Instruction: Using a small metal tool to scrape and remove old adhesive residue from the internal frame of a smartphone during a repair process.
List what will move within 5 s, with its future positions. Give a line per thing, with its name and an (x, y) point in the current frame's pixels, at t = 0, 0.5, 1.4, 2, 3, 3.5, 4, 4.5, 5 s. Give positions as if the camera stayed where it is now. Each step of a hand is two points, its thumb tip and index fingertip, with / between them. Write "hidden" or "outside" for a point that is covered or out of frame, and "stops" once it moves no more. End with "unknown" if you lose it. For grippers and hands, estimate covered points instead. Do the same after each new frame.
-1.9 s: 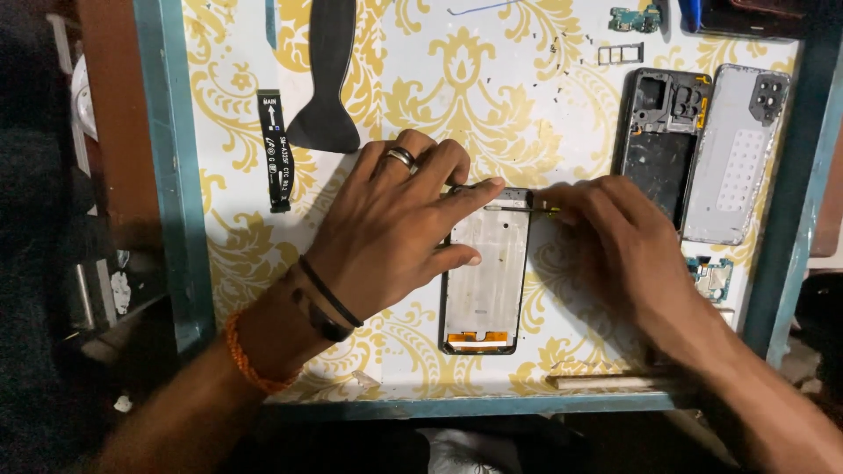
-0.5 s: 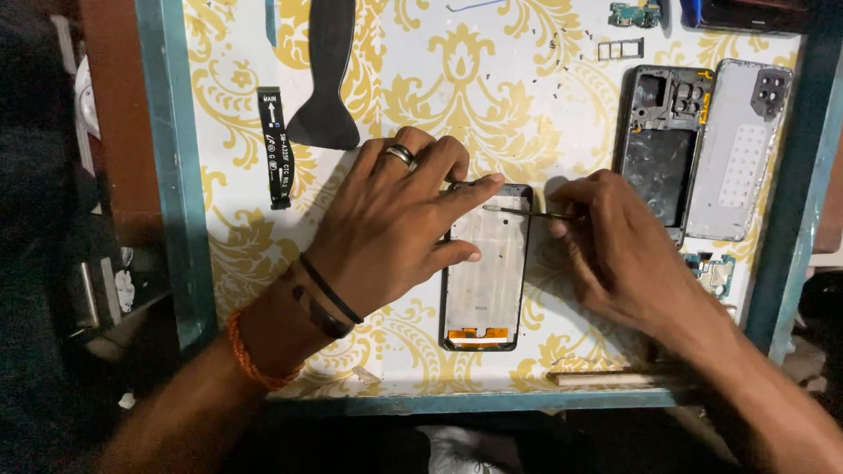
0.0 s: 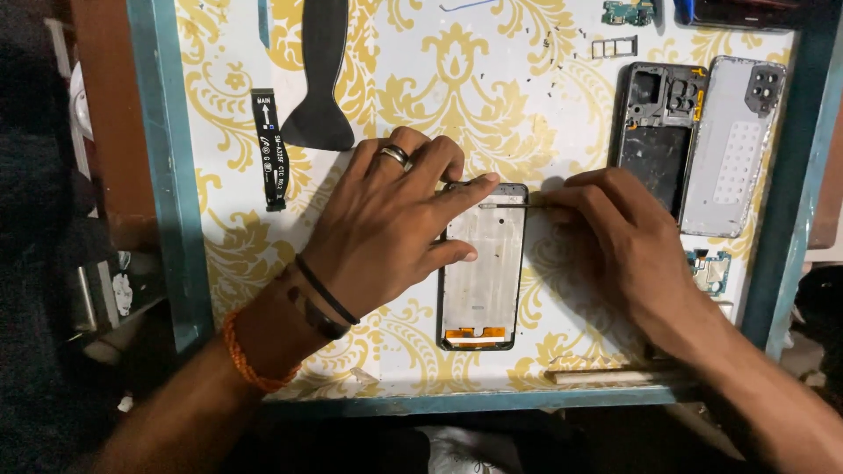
thin metal scraping tool with yellow handle: (531, 205) (534, 211) (531, 216) (529, 209) (531, 220) (532, 216) (531, 225) (529, 218) (528, 236)
right hand: (583, 193)/(541, 199) (600, 186)/(554, 200) (577, 232)/(552, 197) (569, 222)/(549, 192) (568, 239)/(566, 187) (573, 223)/(547, 209) (555, 268)/(559, 218) (574, 230)/(565, 210) (605, 273)/(552, 242)

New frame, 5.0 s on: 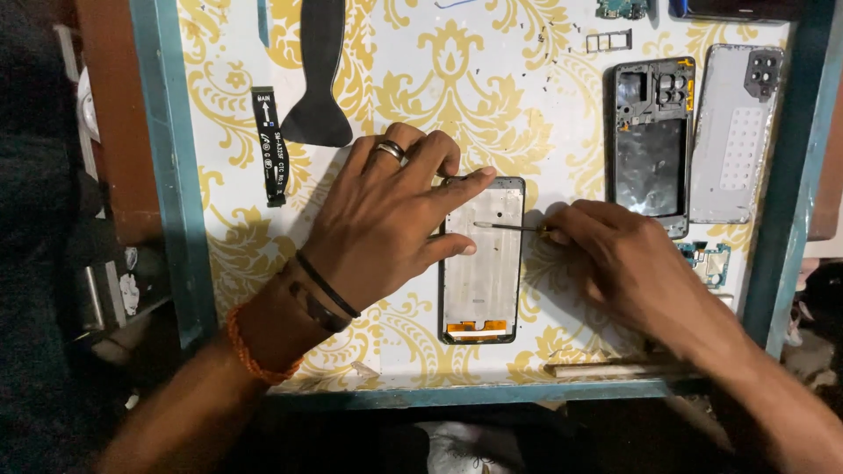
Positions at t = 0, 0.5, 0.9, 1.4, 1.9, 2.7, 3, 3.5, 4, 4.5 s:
thin metal scraping tool with yellow handle: (527, 229) (524, 234) (524, 228) (522, 234) (520, 246) (524, 221) stops
left hand: (468, 251)/(488, 175) (466, 248)/(487, 173) (464, 248)/(487, 175) (458, 260)/(487, 175) (463, 260)/(490, 177) (464, 269)/(465, 189) stops
right hand: (604, 265)/(551, 235) (583, 305)/(566, 237) (565, 243)/(541, 216) (558, 240)/(547, 236) (537, 266)/(555, 247) (565, 233)/(553, 207) (589, 213)/(548, 220) (560, 243)/(548, 201) (569, 231)/(555, 248) (571, 244)/(563, 216)

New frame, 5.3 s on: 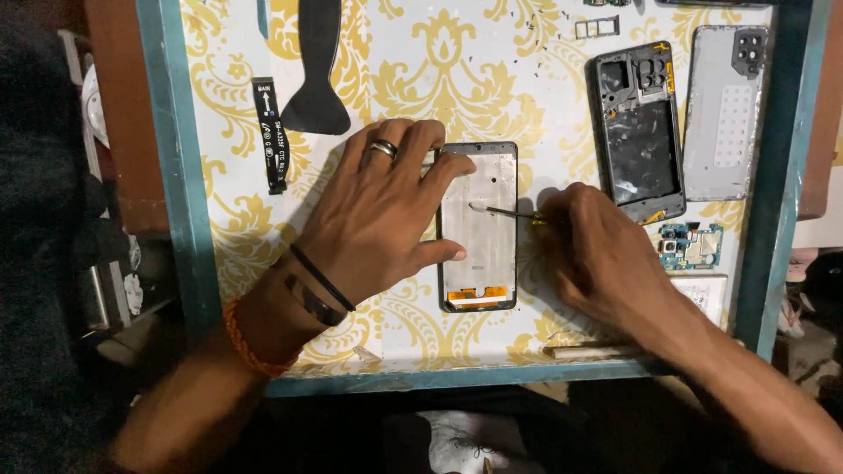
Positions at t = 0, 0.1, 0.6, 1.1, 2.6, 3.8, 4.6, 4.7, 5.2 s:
thin metal scraping tool with yellow handle: (522, 216) (520, 215) (519, 220) (519, 226) (521, 252) (523, 260) (522, 253) stops
right hand: (555, 246)/(551, 220) (576, 268)/(552, 213) (559, 260)/(565, 224) (560, 240)/(550, 241) (592, 282)/(546, 249) (559, 269)/(554, 266) (578, 272)/(540, 243) (598, 288)/(549, 239) (550, 275)/(537, 240)

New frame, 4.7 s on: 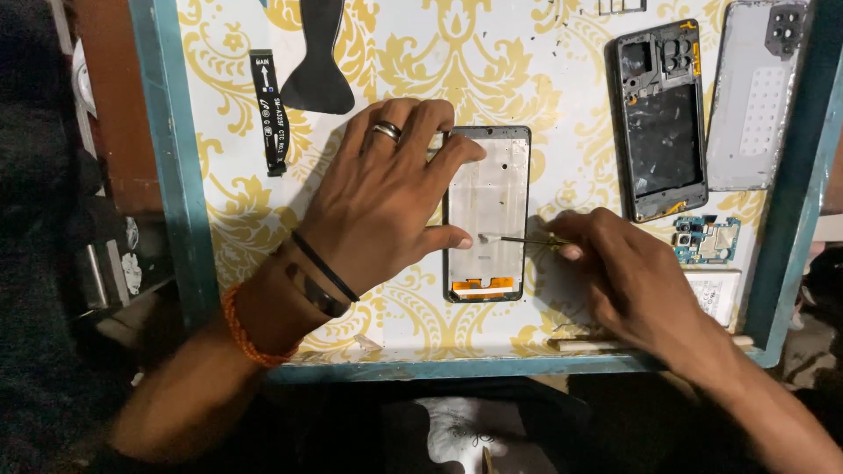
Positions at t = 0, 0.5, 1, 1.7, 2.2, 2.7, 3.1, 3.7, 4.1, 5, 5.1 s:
right hand: (610, 282)/(561, 230) (561, 267)/(549, 231) (604, 293)/(549, 238) (595, 294)/(546, 236) (594, 276)/(535, 237) (581, 274)/(536, 242) (578, 274)/(533, 241) (595, 280)/(539, 242) (587, 272)/(537, 241) (585, 255)/(542, 244) (577, 255)/(544, 246)

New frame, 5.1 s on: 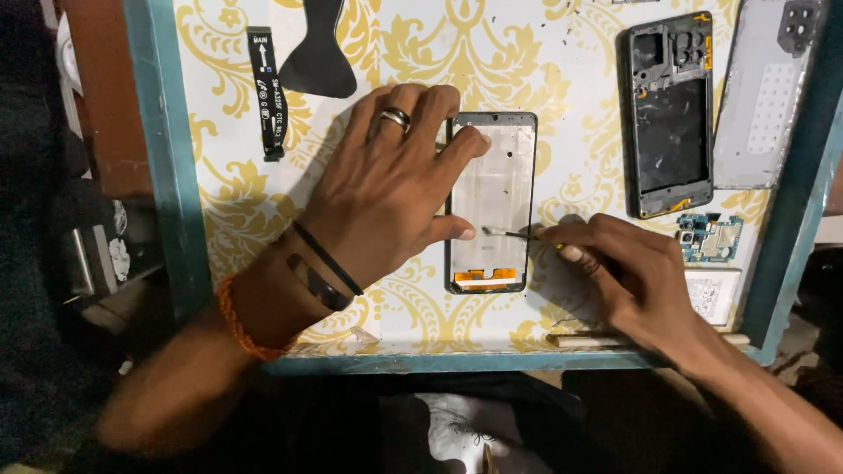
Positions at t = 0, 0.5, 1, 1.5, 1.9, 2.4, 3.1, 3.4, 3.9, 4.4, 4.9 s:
right hand: (582, 250)/(548, 240) (573, 247)/(546, 239) (563, 247)/(543, 237) (553, 252)/(555, 243) (592, 272)/(552, 246) (564, 249)/(545, 249) (562, 244)/(547, 244) (547, 255)/(555, 240) (589, 261)/(543, 243) (594, 270)/(548, 251) (547, 263)/(547, 250)

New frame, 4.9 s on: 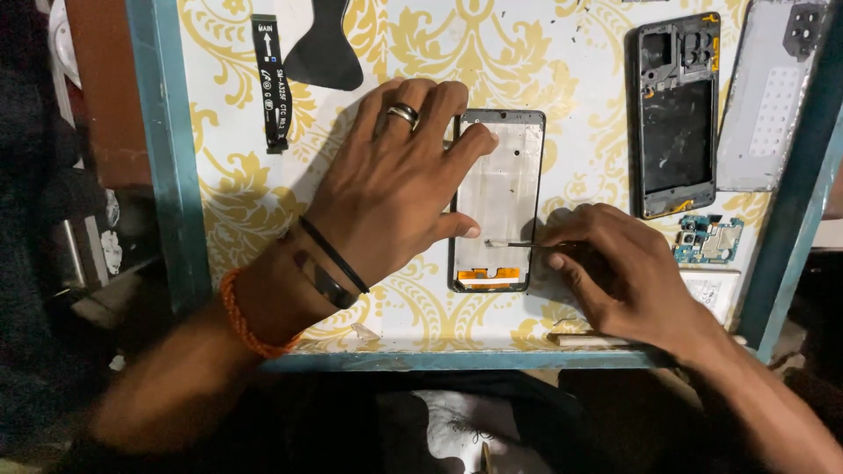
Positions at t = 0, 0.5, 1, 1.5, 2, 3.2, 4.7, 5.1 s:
right hand: (550, 262)/(550, 249) (564, 255)/(538, 246) (551, 261)/(552, 243) (584, 247)/(540, 238) (608, 274)/(546, 246) (607, 302)/(542, 244) (592, 258)/(555, 239) (592, 285)/(544, 247)

